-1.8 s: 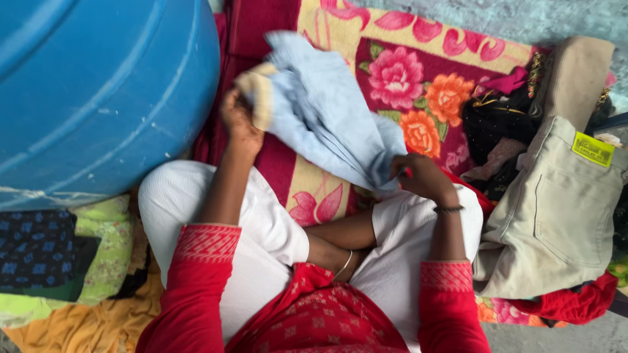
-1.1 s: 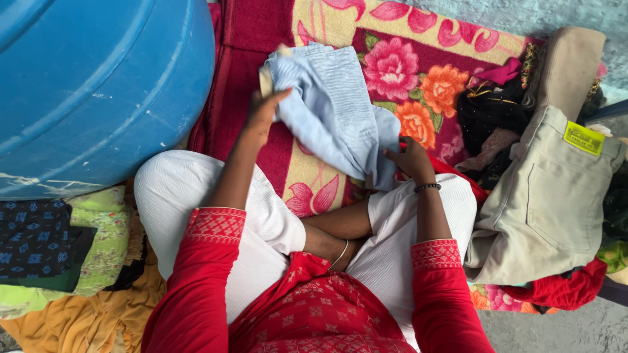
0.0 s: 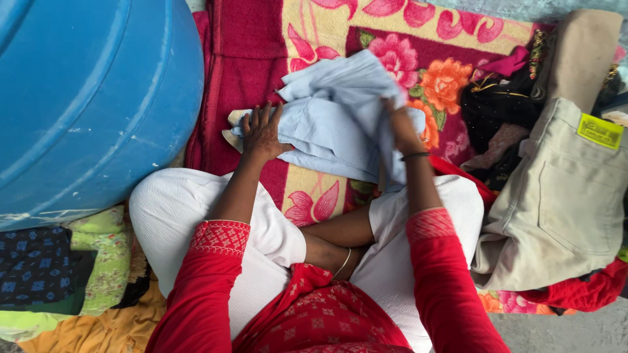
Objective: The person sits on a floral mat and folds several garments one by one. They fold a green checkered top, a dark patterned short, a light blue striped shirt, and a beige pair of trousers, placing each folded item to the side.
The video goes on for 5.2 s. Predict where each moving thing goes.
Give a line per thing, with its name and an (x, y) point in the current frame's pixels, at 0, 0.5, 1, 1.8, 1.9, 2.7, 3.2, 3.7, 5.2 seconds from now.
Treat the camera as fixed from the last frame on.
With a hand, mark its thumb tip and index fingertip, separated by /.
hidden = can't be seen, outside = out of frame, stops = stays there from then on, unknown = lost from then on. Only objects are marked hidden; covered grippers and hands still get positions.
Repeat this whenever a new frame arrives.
light blue striped garment: (332, 120) (401, 133) (410, 132) (331, 109) (319, 111) (318, 104) (301, 113) (309, 118) (307, 118)
left hand: (291, 149)/(278, 101) (290, 122)/(253, 96) (263, 85)/(250, 62) (219, 74)/(242, 88) (233, 77)/(245, 91) (275, 114)/(237, 72) (214, 135)/(201, 135) (226, 127)/(190, 135) (288, 121)/(265, 97)
right hand: (391, 100)/(394, 102) (583, 130)/(574, 112) (560, 124)/(550, 104) (307, 163)/(306, 132) (294, 176)/(295, 143) (306, 154)/(303, 147) (374, 113)/(386, 114) (393, 119)/(402, 124) (356, 111)/(383, 99)

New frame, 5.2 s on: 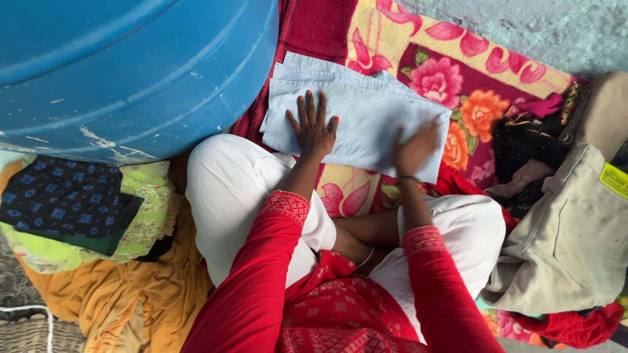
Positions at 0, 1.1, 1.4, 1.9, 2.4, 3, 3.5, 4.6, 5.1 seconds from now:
light blue striped garment: (355, 120) (357, 115) (359, 114) (361, 116) (339, 158) (351, 172) (355, 146) (365, 131) (372, 137)
left hand: (336, 119)/(321, 93) (335, 118)/(326, 93) (338, 118)/(327, 93) (342, 117)/(323, 95) (315, 121)/(333, 129) (326, 120)/(348, 125) (334, 130)/(350, 136) (378, 195)/(373, 163) (377, 204)/(370, 167)
right hand: (400, 123)/(429, 117) (392, 114)/(409, 96) (418, 119)/(438, 105) (435, 125)/(443, 128) (352, 240)/(347, 214) (388, 170)/(405, 139) (435, 105)/(452, 94) (361, 143)/(364, 121) (344, 120)/(352, 96)

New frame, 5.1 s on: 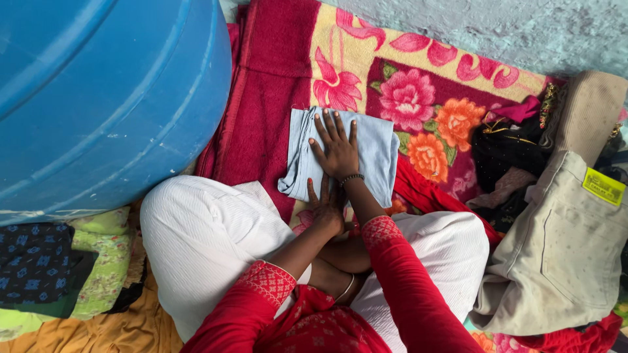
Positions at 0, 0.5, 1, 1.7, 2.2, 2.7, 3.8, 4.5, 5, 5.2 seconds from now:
light blue striped garment: (343, 155) (340, 159) (342, 152) (340, 152) (328, 185) (166, 312) outside (12, 299) stops
beige trousers with neon label: (559, 250) (559, 250) (559, 250) (559, 250) (559, 250) (559, 250) (559, 250) (559, 250) (559, 250) (567, 273)
left hand: (355, 222)/(346, 184) (346, 216)/(353, 180) (346, 218)/(350, 180) (313, 166)/(280, 151) (316, 175)/(320, 176) outside/(123, 327) outside (115, 288)/(39, 271) (287, 133)/(254, 93) (290, 143)/(265, 112)
right hand: (311, 142)/(318, 115) (371, 138)/(387, 119) (355, 203)/(360, 171) (341, 198)/(328, 173) (348, 229)/(340, 198) (363, 208)/(354, 194) (342, 208)/(339, 203) (410, 188)/(412, 179) (504, 240)/(560, 247) (511, 236)/(551, 246)

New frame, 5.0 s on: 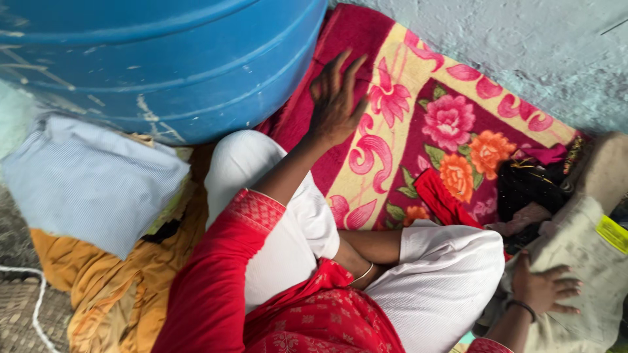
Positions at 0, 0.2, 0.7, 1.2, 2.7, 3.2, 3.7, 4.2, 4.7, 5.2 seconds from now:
beige trousers with neon label: (579, 284) (580, 284) (584, 284) (463, 178) (434, 157) (445, 197) (490, 120) (407, 149) (419, 154) (415, 145)
left hand: (370, 97)/(360, 56) (354, 120)/(341, 89) (353, 119)/(346, 102) (310, 93)/(324, 100) (374, 110)/(384, 104) (348, 128)/(364, 112) (332, 108)/(345, 88) (317, 108)/(319, 89) (310, 113)/(313, 103) (311, 113)/(316, 99)
right hand: (523, 248)/(574, 264) (529, 246)/(566, 262) (611, 270)/(598, 285) (430, 183)/(419, 179) (447, 258)/(490, 233) (578, 292)/(593, 296) (571, 223)/(582, 227) (424, 202)/(428, 197) (486, 160)/(505, 161) (528, 155)/(545, 171)

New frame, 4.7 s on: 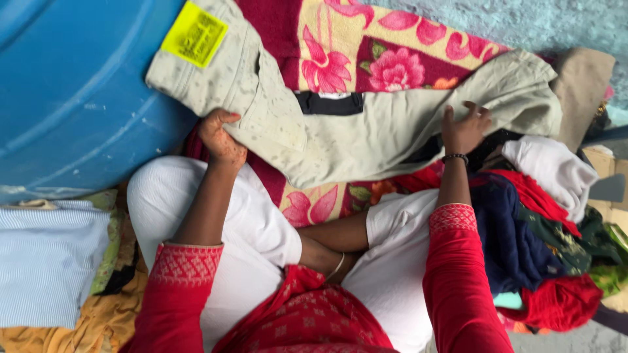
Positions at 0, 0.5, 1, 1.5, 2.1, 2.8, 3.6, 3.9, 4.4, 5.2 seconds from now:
beige trousers with neon label: (363, 135) (360, 133) (358, 134) (354, 138) (398, 139) (336, 127) (336, 122) (333, 125) stops
left hand: (231, 116)/(232, 102) (234, 115)/(236, 95) (233, 116)/(239, 95) (230, 118)/(233, 98) (253, 112)/(255, 106) (269, 107)/(254, 97) (268, 105)/(261, 90) (269, 112)/(245, 85) (264, 119)/(237, 95) (266, 113)/(239, 88)
right hand: (449, 111)/(469, 107) (493, 93)/(514, 106) (471, 77)/(494, 70) (456, 98)/(484, 97) outside (294, 180)/(279, 150) (375, 141)/(386, 124) (371, 145)/(383, 125) (353, 156)/(361, 138) (354, 158)/(359, 145)

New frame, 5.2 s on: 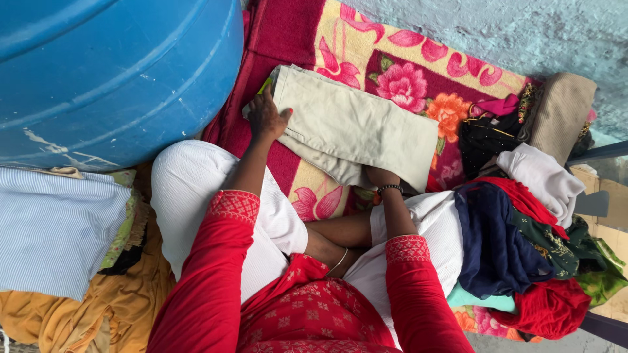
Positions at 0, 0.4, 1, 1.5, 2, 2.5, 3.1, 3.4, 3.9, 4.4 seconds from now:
beige trousers with neon label: (348, 127) (350, 125) (353, 128) (352, 127) (352, 131) (356, 131) (378, 137) (338, 121) (329, 121) (329, 122)
left hand: (290, 111)/(267, 86) (287, 95)/(264, 87) (327, 148)/(327, 115) (329, 150)/(329, 116) (326, 156)/(327, 120) (329, 150)/(330, 114) (351, 145)/(355, 136) (322, 91)/(337, 100) (316, 96)/(302, 89) (308, 102)/(286, 84)
right hand: (366, 160)/(371, 149) (366, 162)/(370, 148) (328, 123)/(335, 106) (340, 122)/(354, 97) (414, 135)/(436, 126) (420, 150)/(431, 158) (452, 135)/(475, 127) (368, 128)/(374, 105) (353, 139)/(365, 117) (364, 139)/(382, 140)

